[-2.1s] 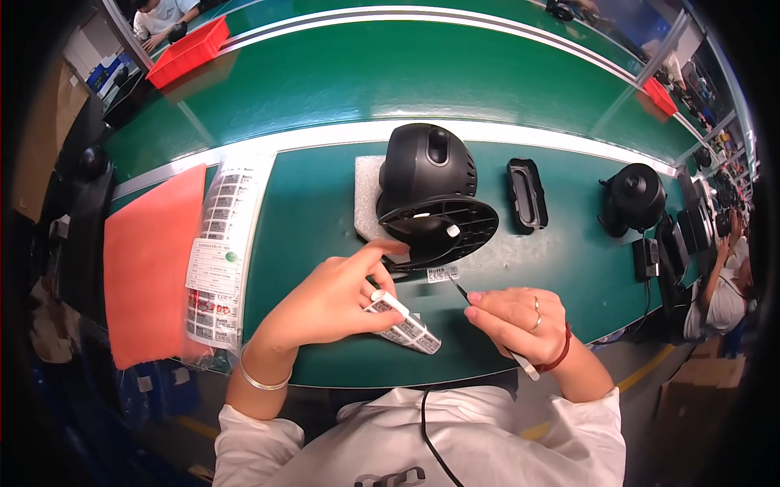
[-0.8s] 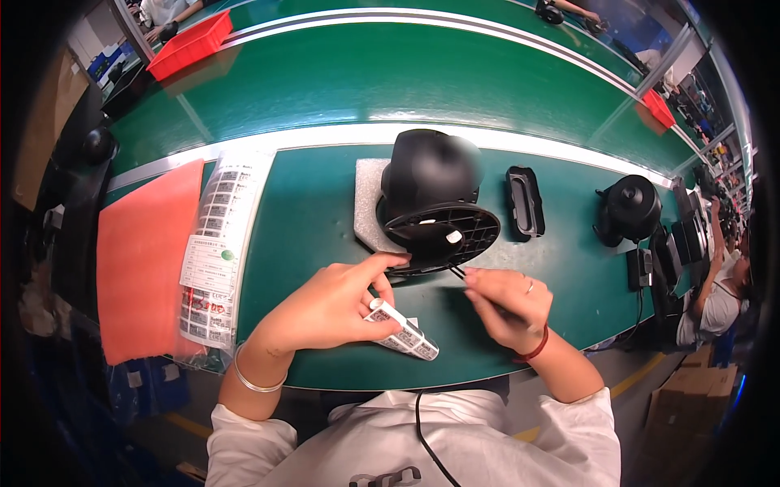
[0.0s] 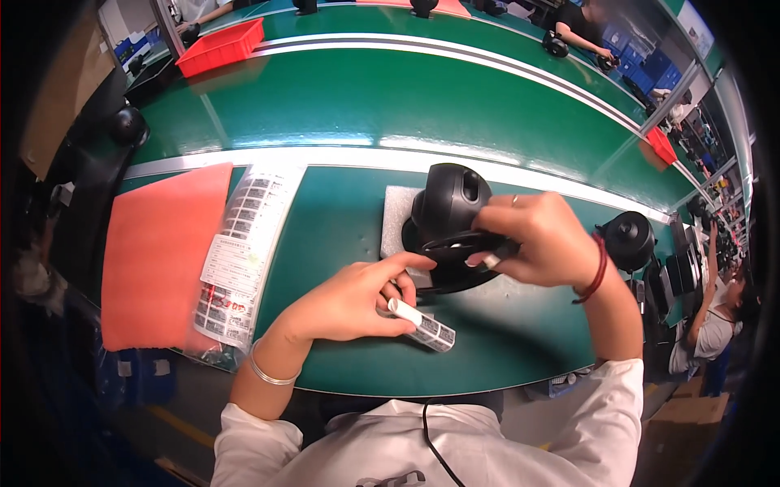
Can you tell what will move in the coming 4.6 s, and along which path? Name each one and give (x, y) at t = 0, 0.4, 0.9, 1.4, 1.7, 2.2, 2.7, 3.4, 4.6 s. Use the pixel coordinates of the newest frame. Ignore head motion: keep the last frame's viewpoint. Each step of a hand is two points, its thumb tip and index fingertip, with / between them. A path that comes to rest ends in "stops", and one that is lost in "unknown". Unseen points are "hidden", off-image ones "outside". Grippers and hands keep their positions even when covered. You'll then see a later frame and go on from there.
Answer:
black spherical projector with stand: (451, 219) (502, 97) (546, 127) stops
black spherical projector with stand: (626, 240) (626, 240) (626, 240) (637, 232) (601, 242) (430, 210) (394, 202) (378, 206) (366, 204)
black tweezers: (502, 251) (541, 234) (566, 222) (608, 250) (604, 267) (484, 262) (468, 359) (444, 306) (469, 327)
small sheet of labels: (423, 326) (445, 326) (426, 303) (439, 299) (428, 333) stops
left hand: (409, 327)/(428, 270) (431, 329)/(446, 254) (415, 296)/(415, 281) (424, 302)/(428, 281) (432, 308)/(433, 281) (396, 255)/(432, 261) (393, 256)/(417, 245) (393, 260)/(412, 250) (394, 262)/(414, 238)
right hand: (491, 258)/(482, 232) (496, 133)/(496, 129) (560, 220)/(566, 219) (611, 258)/(617, 257) (581, 260)/(590, 252) (473, 256)/(473, 239) (435, 316)/(441, 313) (411, 290)/(415, 285) (440, 333)/(449, 314)

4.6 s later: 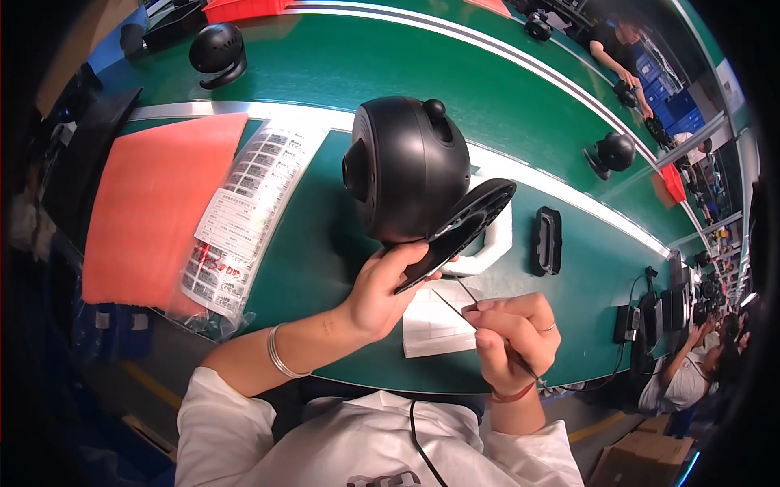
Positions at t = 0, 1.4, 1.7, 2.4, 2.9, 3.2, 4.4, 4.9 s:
black spherical projector with stand: (414, 178) (432, 186) (449, 197) (450, 199) (443, 196) (445, 200) (439, 227) (416, 210)
black tweezers: (490, 329) (460, 338) (456, 328) (458, 343) (455, 328) (472, 337) hidden (463, 294)
left hand: (416, 248)/(439, 225) (414, 260)/(441, 251) (428, 265)/(450, 261) (434, 269)/(463, 257) (430, 269)/(458, 260) (436, 268)/(465, 257) (410, 278)/(424, 261) (404, 274)/(419, 249)
right hand: (457, 331)/(472, 313) (457, 313)/(441, 295) (455, 304)/(445, 296) (456, 309)/(443, 291) (451, 293)/(452, 283) (460, 295)/(460, 285) (427, 289)/(432, 288) (437, 282)/(440, 279)

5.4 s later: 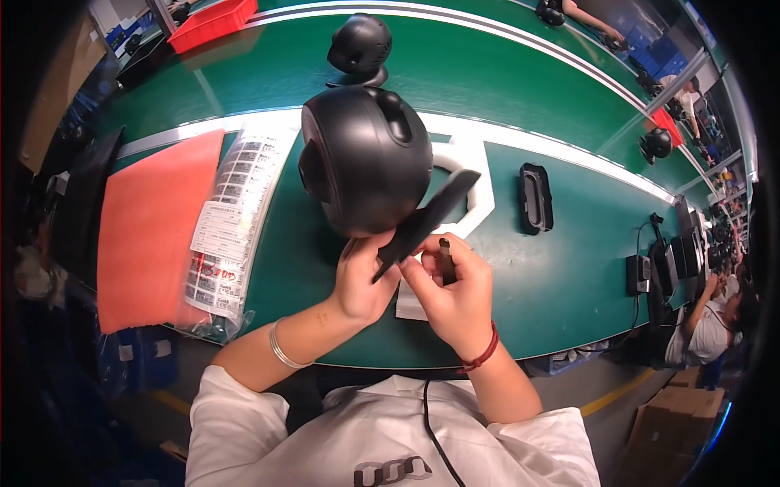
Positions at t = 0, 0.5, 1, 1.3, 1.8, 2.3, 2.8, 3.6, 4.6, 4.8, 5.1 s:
black spherical projector with stand: (369, 170) (382, 183) (365, 165) (374, 171) (383, 182) (375, 167) (376, 172) (381, 169) (383, 171) (381, 167) (367, 166)
black tweezers: (446, 263) (414, 271) (440, 270) (436, 266) (412, 273) (438, 277) (419, 283) (428, 280) (427, 271) (480, 235) (529, 124)
left hand: (380, 226)/(418, 211) (370, 236)/(400, 222) (380, 219)/(415, 200) (380, 229)/(409, 213) (375, 242)/(397, 234) (384, 221)/(419, 207) (381, 228)/(416, 218) (390, 227)/(423, 221) (393, 229)/(414, 222) (394, 227)/(421, 207) (383, 224)/(409, 203)
right hand: (405, 257)/(412, 251) (397, 271)/(408, 247) (417, 254)/(415, 245) (409, 256)/(415, 252) (407, 269)/(409, 230) (413, 259)/(410, 248) (408, 264)/(408, 254) (428, 269)/(422, 248) (429, 258)/(426, 242) (474, 232)/(471, 217) (530, 133)/(530, 117)

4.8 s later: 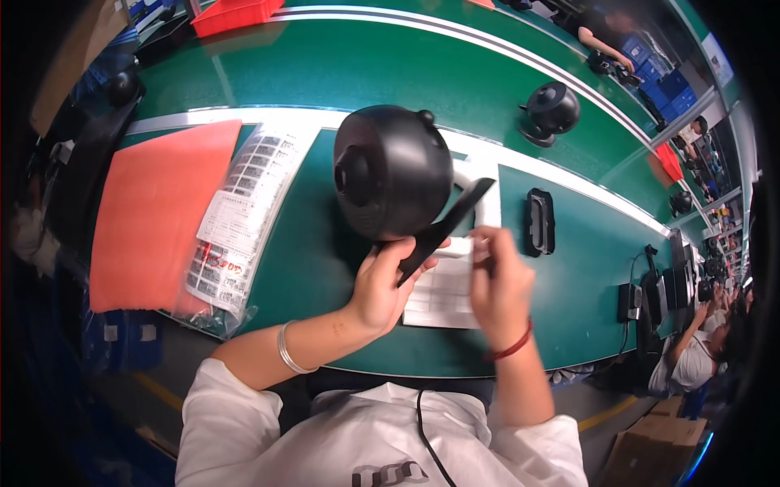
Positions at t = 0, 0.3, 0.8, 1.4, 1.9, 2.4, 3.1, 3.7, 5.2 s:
black spherical projector with stand: (396, 179) (383, 177) (390, 170) (385, 189) (360, 204) (338, 200) (328, 200) (321, 203) (314, 204)
black spherical projector with stand: (551, 111) (551, 111) (588, 152) (600, 254) stops
black tweezers: (484, 253) (535, 151) (574, 186) (538, 342) (428, 298) (393, 290) (408, 288) (425, 285) (428, 260)
left hand: (404, 239)/(430, 221) (394, 234)/(420, 217) (392, 233)/(424, 215) (425, 281)/(440, 249) (387, 242)/(424, 234) (378, 237)/(412, 212) (374, 226)/(403, 203) (379, 230)/(408, 209) (367, 222)/(391, 209)
right hand: (478, 250)/(478, 235) (535, 159)/(537, 144) (572, 188)/(581, 185) (522, 316)/(530, 290) (422, 283)/(440, 248) (398, 274)/(418, 238) (403, 276)/(419, 235) (413, 252)/(427, 236) (409, 233)/(417, 229)

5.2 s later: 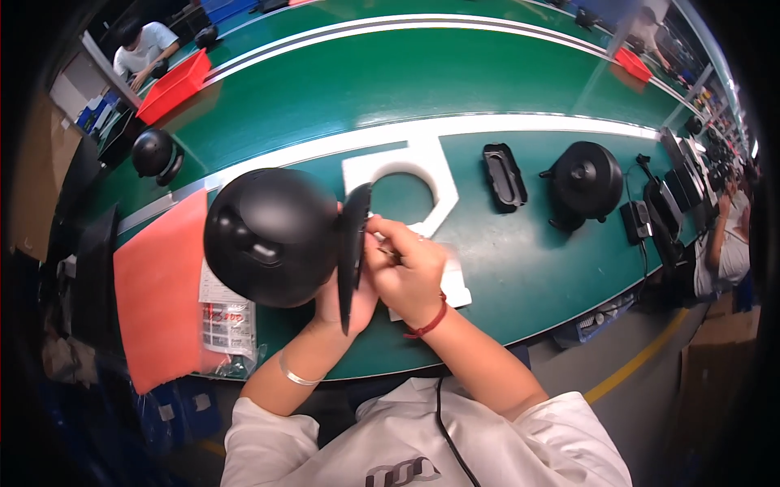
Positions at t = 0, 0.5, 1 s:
black spherical projector with stand: (279, 239) (248, 230) (276, 214)
black tweezers: (390, 253) (479, 281) (543, 300)
left hand: (330, 238)/(349, 218) (302, 233)/(313, 205) (325, 233)/(341, 200)
right hand: (364, 235)/(368, 229) (356, 299)/(354, 298) (516, 310)/(522, 304)

